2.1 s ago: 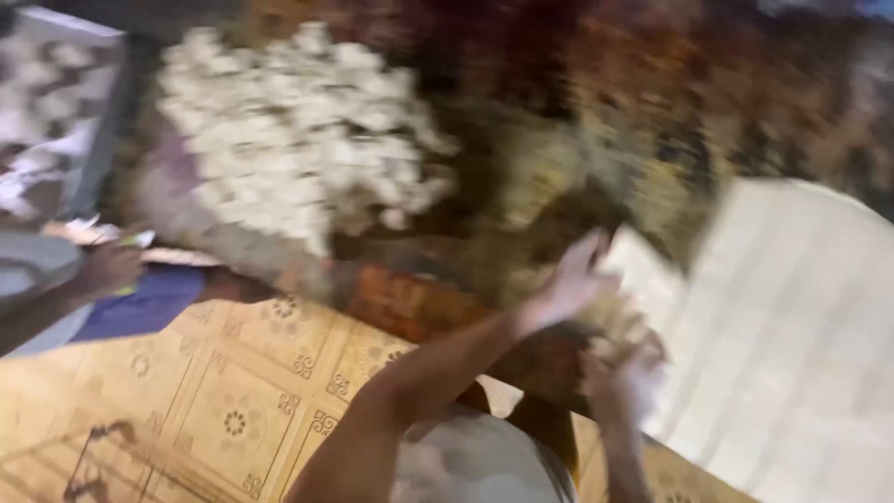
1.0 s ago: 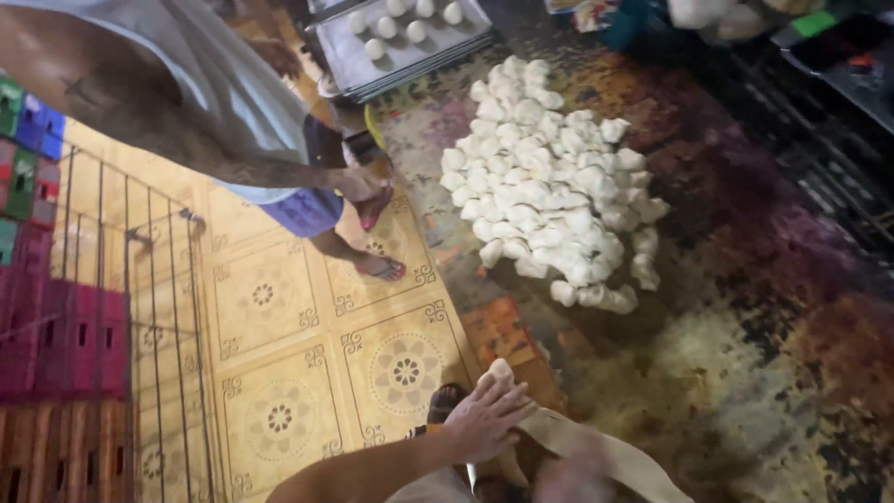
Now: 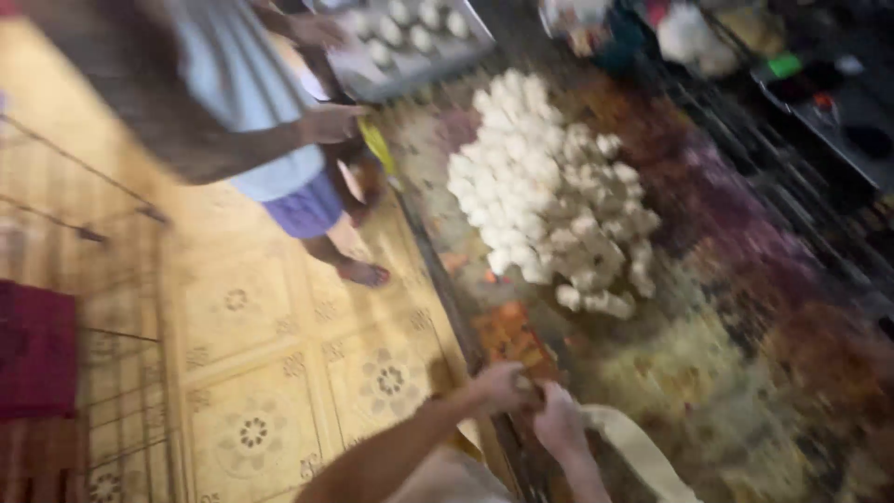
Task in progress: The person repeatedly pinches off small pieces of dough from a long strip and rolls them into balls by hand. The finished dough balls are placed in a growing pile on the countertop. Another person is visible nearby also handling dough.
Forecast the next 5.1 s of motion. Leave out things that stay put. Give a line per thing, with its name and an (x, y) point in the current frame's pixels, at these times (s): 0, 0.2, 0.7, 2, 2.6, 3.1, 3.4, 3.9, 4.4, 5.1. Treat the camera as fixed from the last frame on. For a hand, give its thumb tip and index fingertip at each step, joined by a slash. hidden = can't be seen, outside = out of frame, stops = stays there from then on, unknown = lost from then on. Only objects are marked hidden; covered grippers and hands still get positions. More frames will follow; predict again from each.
long dough strip: (626, 440) (622, 438) (609, 432) (667, 471) (661, 478) (668, 483) outside outside outside (647, 500)
left hand: (543, 405)/(528, 389) (530, 402)/(524, 410) (545, 388)/(539, 410) (552, 342)/(546, 349) (572, 433)/(573, 419) (573, 392)/(559, 395) (566, 384)/(573, 339) (600, 459)/(601, 442) (611, 423)/(596, 421) (585, 442)/(583, 421)
right hand: (531, 408)/(534, 386) (527, 435)/(549, 389) (531, 423)/(548, 422) (530, 438)/(537, 434) (563, 441)/(572, 432) (561, 420)/(570, 432) (576, 406)/(597, 385) (589, 472)/(597, 463) (593, 443)/(602, 456) (584, 462)/(588, 454)

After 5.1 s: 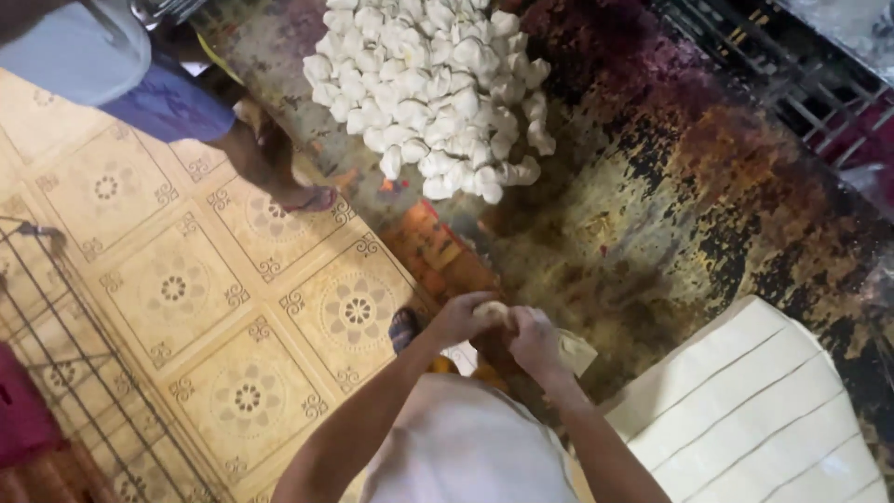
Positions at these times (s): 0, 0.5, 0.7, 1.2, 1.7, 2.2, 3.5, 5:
long dough strip: (566, 347) (564, 350) (568, 352) (536, 329) (512, 320) (520, 298) (506, 310) (469, 301)
left hand: (500, 316)/(498, 297) (515, 309)/(500, 310) (513, 294)/(496, 296) (489, 313)/(497, 291) (505, 309)/(501, 309) (515, 274)/(505, 283) (506, 290)/(494, 299) (488, 240)/(470, 256)
right hand: (509, 332)/(511, 324) (498, 333)/(505, 314) (505, 324)/(510, 321) (479, 311)/(484, 292) (500, 334)/(516, 305) (511, 307)/(520, 294) (498, 323)/(504, 328) (453, 314)/(467, 306)

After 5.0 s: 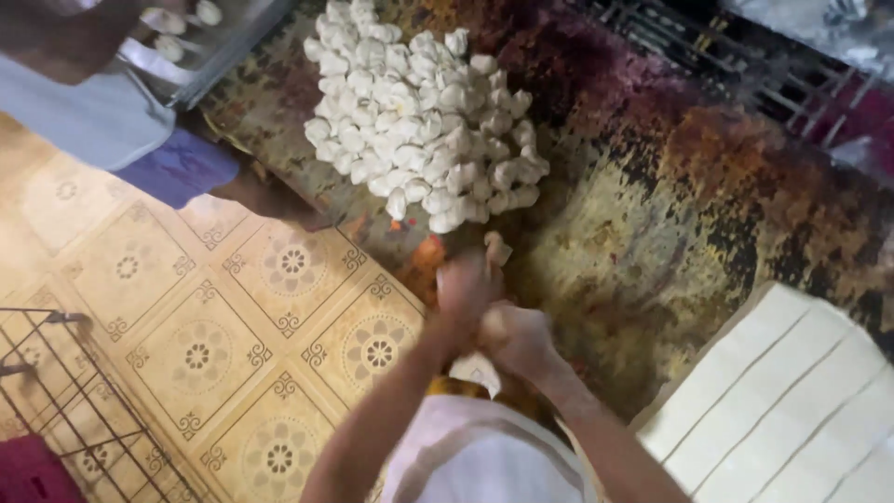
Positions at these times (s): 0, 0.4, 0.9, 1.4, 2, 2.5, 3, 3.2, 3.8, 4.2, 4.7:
long dough strip: (493, 324) (523, 336) hidden hidden hidden hidden hidden hidden hidden hidden hidden
long dough strip: (719, 370) (719, 370) (719, 370) (738, 354) (582, 344) (612, 363) (634, 362) (639, 357) (644, 365) (652, 371) (655, 371)
left hand: (503, 263)/(487, 280) (484, 318)/(489, 297) (669, 422)/(650, 408) (793, 305)/(810, 293) (541, 318)/(543, 278) (560, 361)/(563, 341) (555, 347)/(554, 320) (573, 269)/(563, 234) (522, 339)/(518, 313) (539, 333)/(533, 339) (548, 310)/(534, 308)
right hand: (480, 339)/(492, 329) (499, 308)/(513, 292) (765, 427)/(797, 405) (673, 402)/(724, 400) (626, 399)/(689, 390) (679, 401)/(683, 359) (554, 350)/(563, 319) (581, 302)/(608, 280) (527, 357)/(535, 353) (539, 349)/(540, 338) (537, 378)/(545, 378)

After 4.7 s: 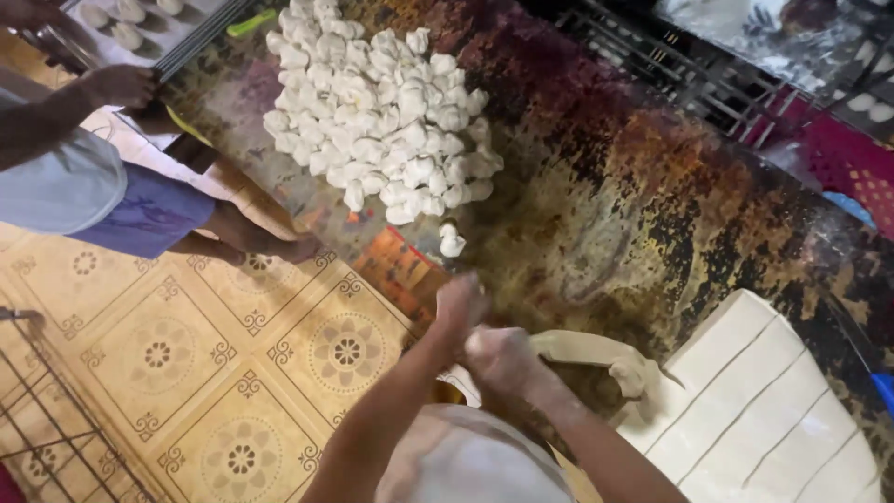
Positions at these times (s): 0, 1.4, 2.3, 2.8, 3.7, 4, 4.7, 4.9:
long dough strip: (584, 349) (610, 359) (599, 370) (616, 379) (619, 377) (622, 398) (628, 392) (636, 394)
left hand: (489, 294)/(476, 293) (501, 340)/(502, 331) (491, 262)/(462, 227) (528, 365)/(526, 351) (536, 320)/(525, 328) (507, 282)/(485, 226) (552, 346)/(547, 337) (559, 360)/(553, 349)
right hand: (471, 355)/(479, 356) (497, 358)/(497, 327) (473, 344)/(477, 343) (519, 380)/(524, 365) (526, 352)/(535, 358) (515, 328)/(524, 321) (538, 381)/(556, 361) (546, 378)/(559, 370)

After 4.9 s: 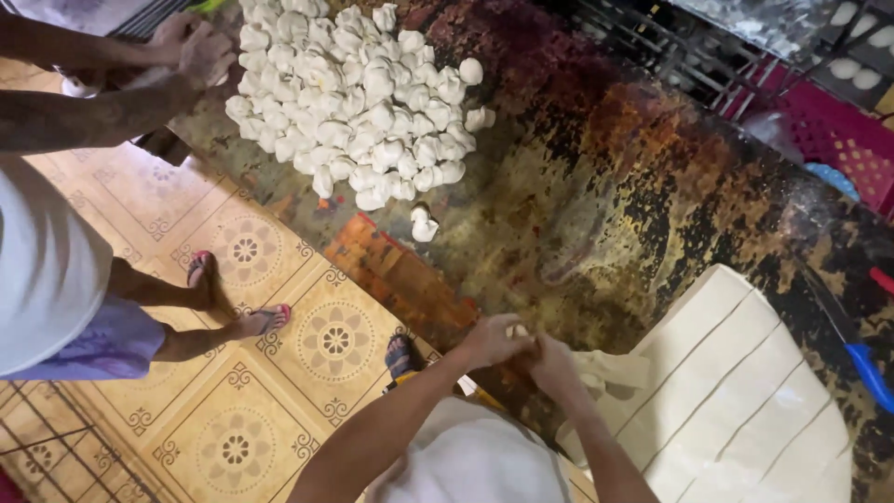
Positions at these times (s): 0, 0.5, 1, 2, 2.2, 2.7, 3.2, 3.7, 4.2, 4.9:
long dough strip: (603, 370) (594, 372) (526, 354) (481, 330) (481, 327) (478, 334) (474, 341) (478, 318) (455, 346) (475, 330)
left hand: (530, 340)/(525, 329) (515, 311)/(502, 324) (464, 309)/(467, 286) (481, 316)/(476, 317) (484, 312)/(472, 314) (475, 301)/(463, 264) (477, 349)/(472, 315) (479, 305)/(467, 313) (466, 291)/(454, 292) (471, 319)/(468, 342)
right hand: (520, 358)/(534, 350) (505, 349)/(514, 348) (463, 327)/(457, 294) (466, 339)/(477, 333) (470, 335)/(479, 342) (462, 326)/(472, 292) (464, 361)/(471, 333) (472, 331)/(478, 324) (445, 352)/(460, 346) (465, 346)/(470, 322)

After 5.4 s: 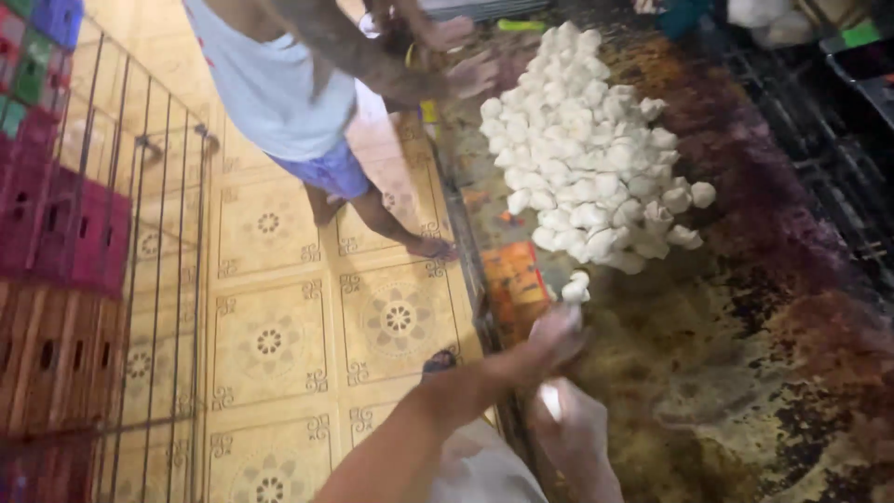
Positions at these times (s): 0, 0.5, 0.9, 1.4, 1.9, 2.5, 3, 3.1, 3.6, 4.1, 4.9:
long dough strip: outside outside outside outside outside outside outside outside (593, 445) (594, 445) (622, 430)
small dough ball: (570, 319) (609, 284) stops
left hand: (590, 330)/(575, 312) (547, 431)/(557, 421) (571, 365)/(555, 371) (563, 331)/(547, 327) (539, 392)/(555, 380) outside outside outside (567, 388)/(581, 384) (558, 409)/(574, 383) (555, 347)/(564, 299)
right hand: (542, 394)/(547, 407) (543, 445)/(558, 433) (543, 397)/(577, 371) (530, 348)/(532, 362) (564, 384)/(555, 403) outside outside outside outside outside/(670, 502) (554, 340)/(565, 329)

